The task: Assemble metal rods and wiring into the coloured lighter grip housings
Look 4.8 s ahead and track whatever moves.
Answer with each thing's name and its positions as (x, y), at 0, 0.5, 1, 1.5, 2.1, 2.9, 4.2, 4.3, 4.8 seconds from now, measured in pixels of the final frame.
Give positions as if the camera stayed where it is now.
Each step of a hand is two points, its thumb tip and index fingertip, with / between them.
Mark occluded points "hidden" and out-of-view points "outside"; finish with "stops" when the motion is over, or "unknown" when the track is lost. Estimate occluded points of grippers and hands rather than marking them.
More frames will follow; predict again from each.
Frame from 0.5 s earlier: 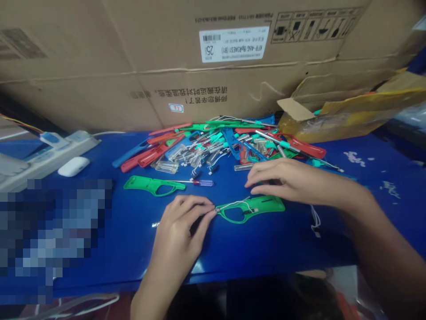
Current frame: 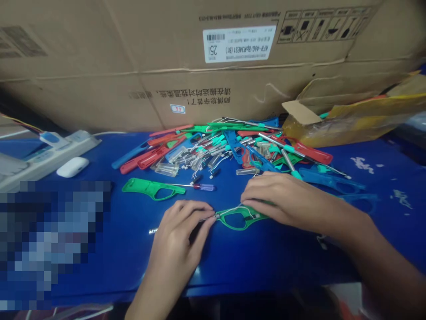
left hand: (212, 220)/(218, 219) (214, 218)/(218, 216) (213, 219)/(218, 213) (211, 221)/(228, 212) (211, 221)/(230, 214) (212, 224)/(231, 216) (212, 225)/(230, 214) (214, 224)/(228, 209) (215, 223)/(226, 209)
right hand: (246, 206)/(248, 211) (244, 191)/(240, 187) (247, 222)/(239, 204) (255, 218)/(240, 216) (248, 222)/(242, 213) (246, 221)/(247, 213) (251, 219)/(248, 212) (253, 218)/(249, 209) (254, 216)/(254, 217)

